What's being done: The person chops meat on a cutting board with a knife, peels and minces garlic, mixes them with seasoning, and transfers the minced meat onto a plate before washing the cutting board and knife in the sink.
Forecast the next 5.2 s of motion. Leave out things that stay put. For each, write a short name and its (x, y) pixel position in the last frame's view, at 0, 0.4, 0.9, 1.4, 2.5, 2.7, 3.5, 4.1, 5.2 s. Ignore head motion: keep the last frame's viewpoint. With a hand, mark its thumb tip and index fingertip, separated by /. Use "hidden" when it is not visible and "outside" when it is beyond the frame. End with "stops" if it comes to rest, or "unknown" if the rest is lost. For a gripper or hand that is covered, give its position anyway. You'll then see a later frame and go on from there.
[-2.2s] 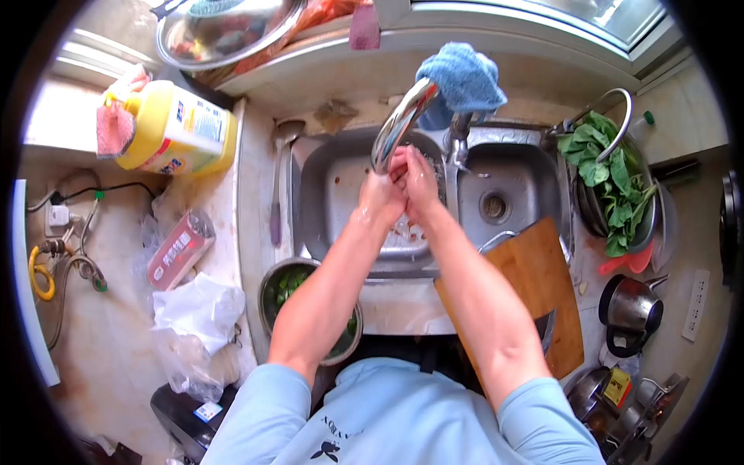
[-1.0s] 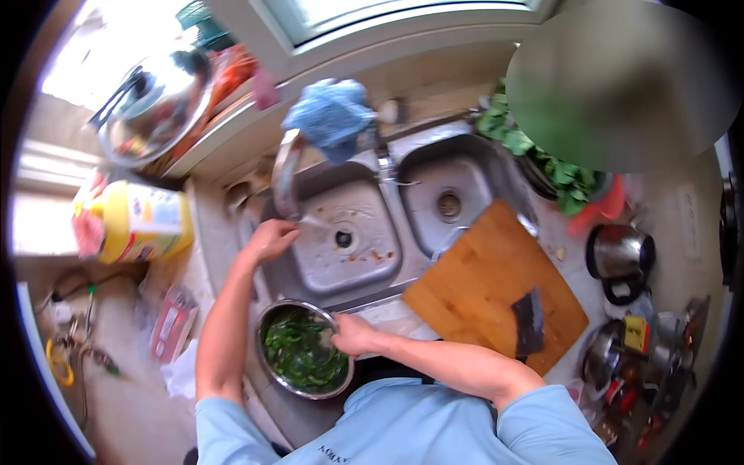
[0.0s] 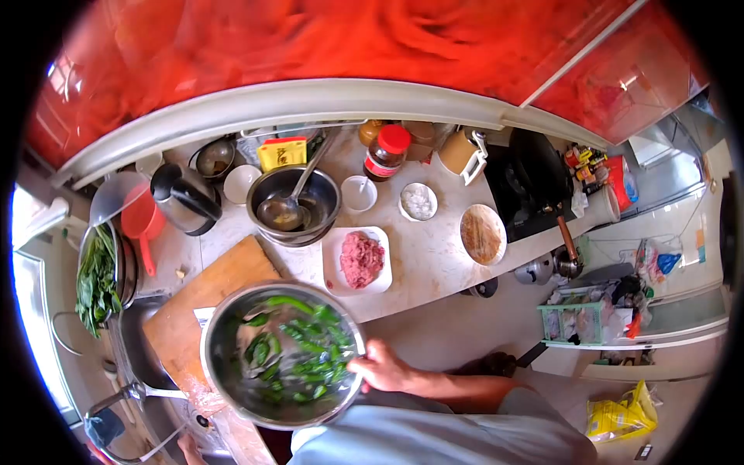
steel bowl of green peppers: (284, 355) (423, 288) (434, 270) (440, 263) hidden hidden hidden hidden hidden
wooden cutting board: (209, 312) (209, 312) (209, 312) (230, 328) (218, 409) (222, 398) outside stops
cleaver with dark handle: (205, 317) (205, 317) (205, 317) (205, 317) (171, 430) (165, 444) (170, 453) (165, 444) (169, 446)
left hand: (185, 422)/(187, 423) (177, 411)/(177, 414) (190, 408)/(191, 411) (163, 364)/(175, 371) (177, 441)/(195, 444) (184, 438)/(198, 438) (171, 460)/(159, 452) outside/(159, 462) (148, 443)/(144, 441)
right hand: (348, 363)/(344, 365) (458, 318)/(456, 311) (460, 300)/(461, 298) (457, 312)/(459, 308) (182, 432)/(174, 424) (166, 441)/(163, 438) (167, 450)/(165, 447) (159, 444)/(170, 449) (162, 450)/(174, 453)

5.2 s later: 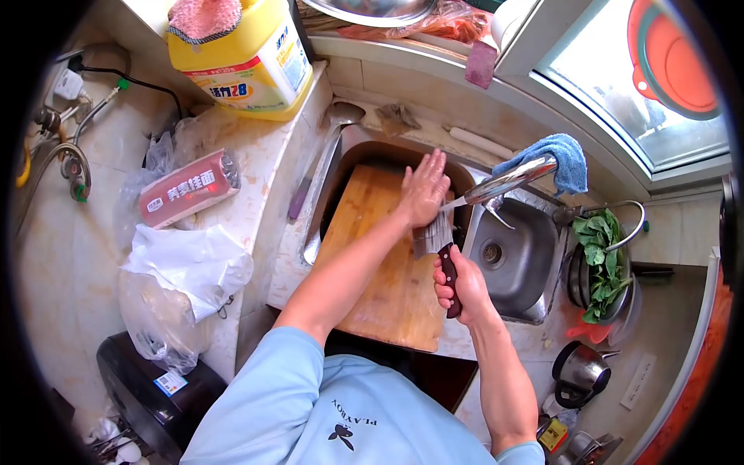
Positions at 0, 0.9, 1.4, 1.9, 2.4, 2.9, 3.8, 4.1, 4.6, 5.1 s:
wooden cutting board: (381, 258) (392, 257) (389, 261) (436, 295) (467, 282) (461, 284) (452, 273) (446, 264) (448, 267) (455, 270)
cleaver with dark handle: (437, 236) (436, 251) (504, 313) (525, 337) stops
curved chrome faucet spout: (511, 178) (511, 178) (511, 178) (511, 178) (511, 178) (552, 215) (565, 226) stops
left hand: (447, 180)/(440, 154) (335, 242)/(328, 227) (312, 268)/(307, 277) (363, 315)/(373, 313) (422, 318)/(409, 327) (523, 251)/(529, 238) (498, 291)/(502, 264) (499, 259)/(501, 232) (489, 258)/(490, 237) (477, 266)/(482, 244)
right hand: (454, 247)/(439, 265) (457, 288)/(466, 284) (498, 358)/(508, 355) (513, 367)/(524, 364) (451, 342)/(454, 325) (434, 348)/(438, 337) (489, 335)/(468, 312) (486, 328)/(469, 311) stops

